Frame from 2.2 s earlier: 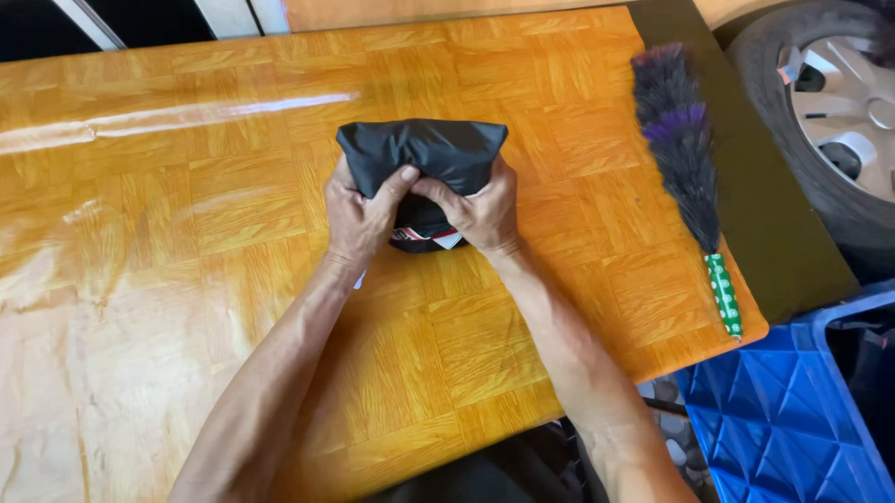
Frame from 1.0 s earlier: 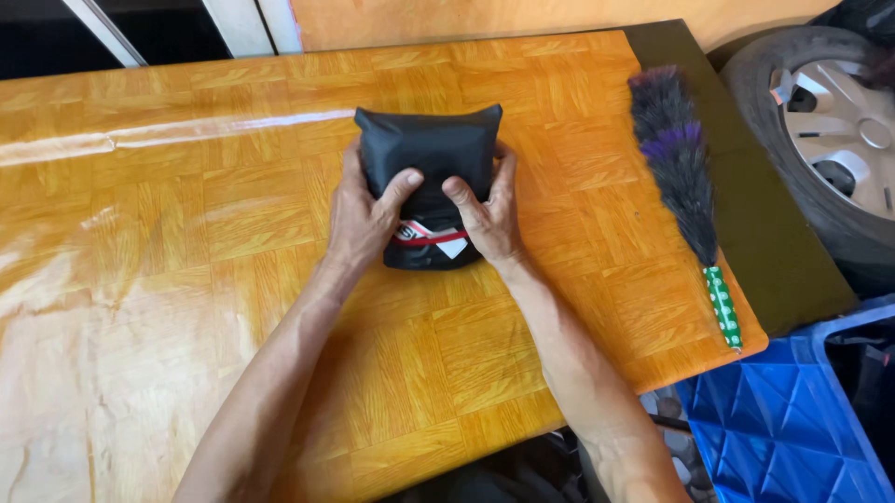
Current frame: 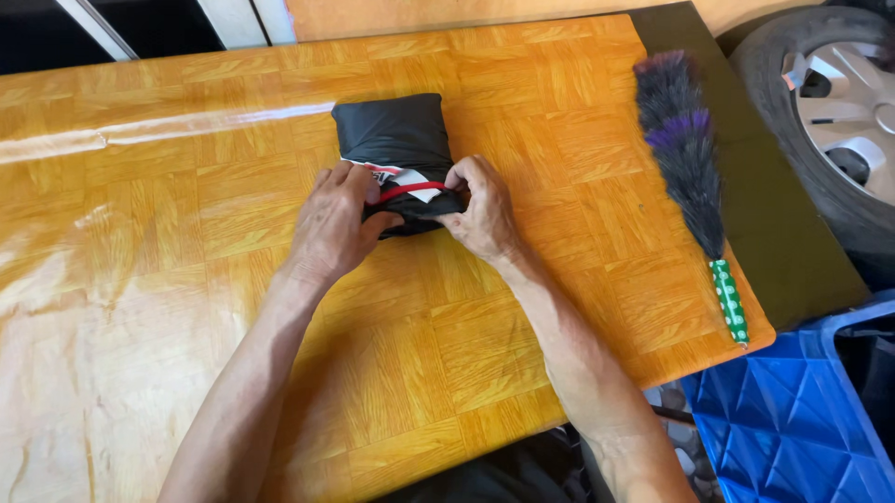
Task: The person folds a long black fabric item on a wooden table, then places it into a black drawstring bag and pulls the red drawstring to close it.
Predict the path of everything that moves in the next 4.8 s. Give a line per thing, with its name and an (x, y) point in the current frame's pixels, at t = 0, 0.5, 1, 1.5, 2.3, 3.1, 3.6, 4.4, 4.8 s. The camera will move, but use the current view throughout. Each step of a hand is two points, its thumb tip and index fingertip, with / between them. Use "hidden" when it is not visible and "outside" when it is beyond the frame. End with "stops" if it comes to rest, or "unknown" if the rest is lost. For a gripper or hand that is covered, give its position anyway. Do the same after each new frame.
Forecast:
black pouch with red zipper: (396, 156) (398, 146) (397, 143) (406, 134) (410, 134) (403, 144) (413, 143) (447, 169) (467, 182)
left hand: (394, 224)/(369, 200) (390, 210)/(358, 189) (385, 209)/(353, 190) (390, 175)/(356, 161) (396, 177)/(368, 161) (390, 193)/(368, 199) (392, 187)/(365, 189) (398, 220)/(395, 221) (427, 249)/(408, 233)
right hand: (429, 209)/(451, 186) (417, 228)/(450, 177) (426, 215)/(449, 174) (431, 194)/(459, 162) (435, 193)/(461, 171) (439, 193)/(464, 193) (458, 193)/(471, 192) (466, 150)/(481, 127) (411, 152)/(434, 120)

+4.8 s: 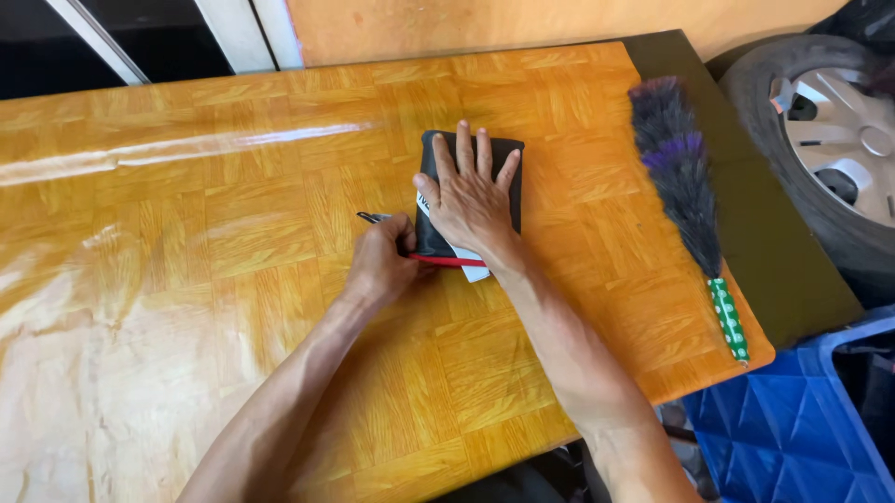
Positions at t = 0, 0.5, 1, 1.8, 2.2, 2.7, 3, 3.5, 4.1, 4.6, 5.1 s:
black pouch with red zipper: (470, 200) (468, 203) (469, 203) (424, 220) (411, 193) (396, 206) (421, 212) (426, 228) (414, 234) stops
left hand: (430, 265)/(412, 250) (439, 279)/(421, 259) (402, 184)/(355, 150) (413, 180)/(393, 183) (428, 190)/(357, 148) (358, 171)/(394, 187) (400, 178)/(393, 188) (393, 177)/(353, 154) (414, 204)/(409, 167) (411, 211)/(392, 173) (381, 165)/(339, 175)
right hand: (416, 171)/(438, 140) (418, 183)/(463, 135) (462, 176)/(532, 129) (422, 169)/(443, 174) (409, 201)/(429, 168) (418, 206)/(432, 157) (435, 157)/(434, 170) (452, 146)/(448, 185) (417, 192)/(418, 155) (409, 200)/(414, 167) (440, 162)/(441, 166)

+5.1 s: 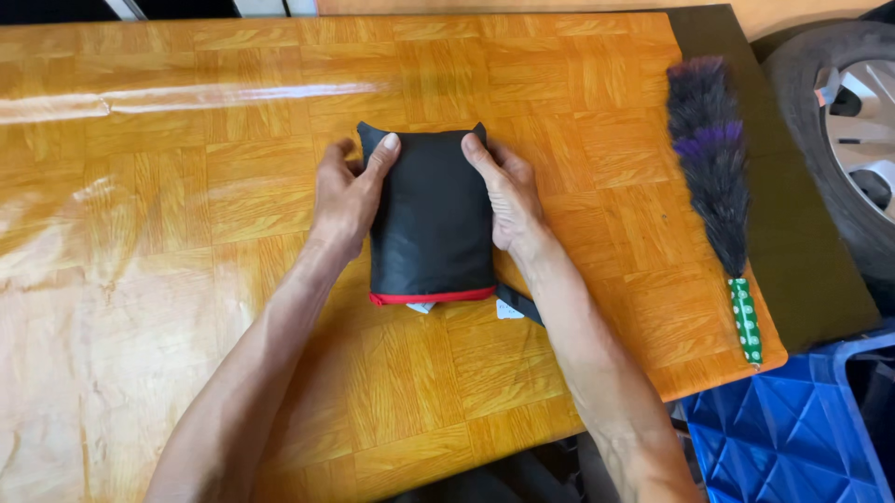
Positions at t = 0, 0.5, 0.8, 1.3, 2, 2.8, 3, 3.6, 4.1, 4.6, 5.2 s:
black pouch with red zipper: (429, 214) (434, 216) (434, 218) (427, 217) (425, 215) (431, 215) (434, 216) (457, 200) (409, 280) (420, 209) (425, 203)
left hand: (402, 135)/(354, 142) (392, 139)/(343, 117) (438, 182)/(431, 139) (433, 186)/(425, 143) (440, 186)/(424, 138) (450, 265)/(438, 192) (450, 264)/(419, 164) (482, 227)/(453, 124) (456, 223)/(459, 187) (443, 278)/(435, 142) (432, 204)/(410, 135)
right hand: (464, 136)/(464, 140) (479, 123)/(494, 105) (436, 166)/(437, 131) (408, 287)/(413, 185) (445, 286)/(448, 207) (441, 293)/(478, 196) (464, 286)/(515, 193) (498, 232)/(537, 181) (465, 215)/(462, 162) (500, 129)/(503, 118) (434, 187)/(425, 179)

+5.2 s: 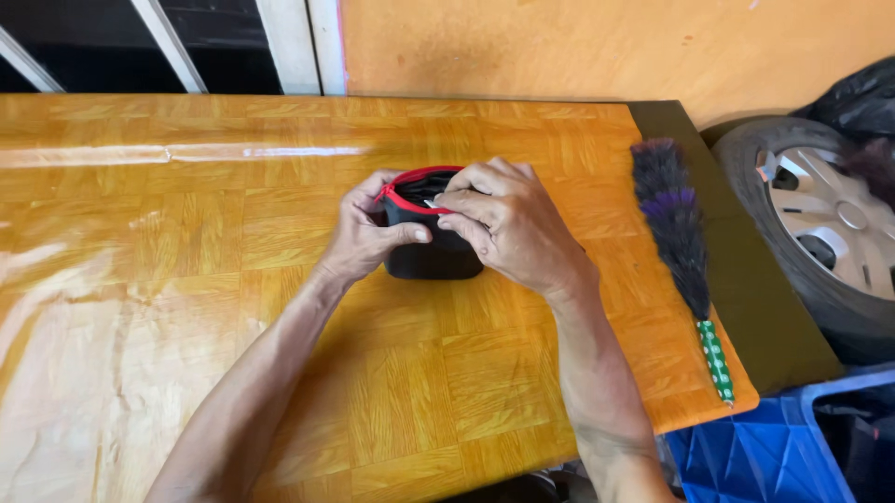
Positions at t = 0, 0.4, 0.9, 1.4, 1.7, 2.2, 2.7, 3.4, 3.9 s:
black pouch with red zipper: (432, 231) (428, 227) (439, 250) (430, 261) (433, 262) (437, 261) (441, 259) stops
left hand: (437, 234)/(422, 181) (415, 196)/(414, 163) (435, 226)/(424, 169) (435, 245)/(426, 238) (436, 253)/(433, 239) (438, 262)/(418, 253) (435, 268)/(432, 248) (448, 259)/(441, 247) (448, 261)/(421, 188)
right hand: (441, 214)/(435, 207) (436, 199)/(438, 206) (450, 220)/(445, 201) (448, 256)/(448, 216) (453, 264)/(455, 204) (462, 266)/(455, 216) (455, 251)/(450, 241) (455, 251)/(463, 254) (484, 233)/(489, 240)

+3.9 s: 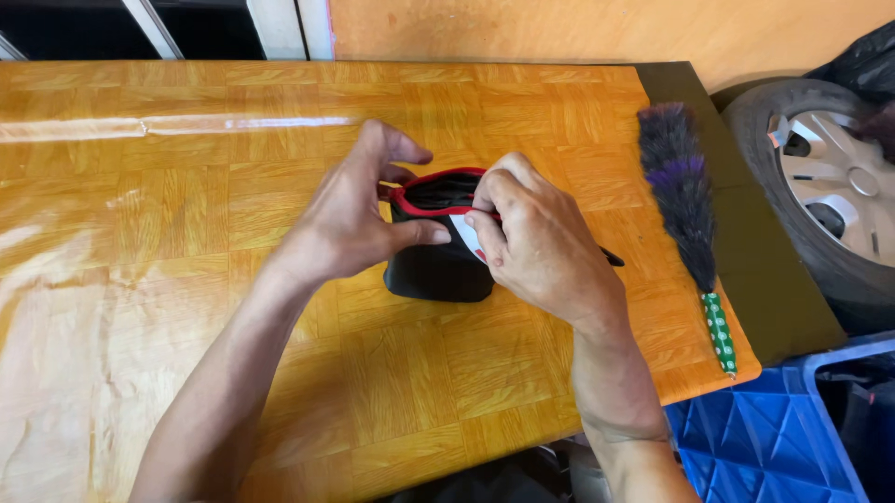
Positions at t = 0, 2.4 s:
black pouch with red zipper: (442, 240) (461, 228)
left hand: (446, 239)/(415, 161) (430, 178)/(439, 165)
right hand: (484, 208)/(489, 216) (516, 466)/(423, 420)

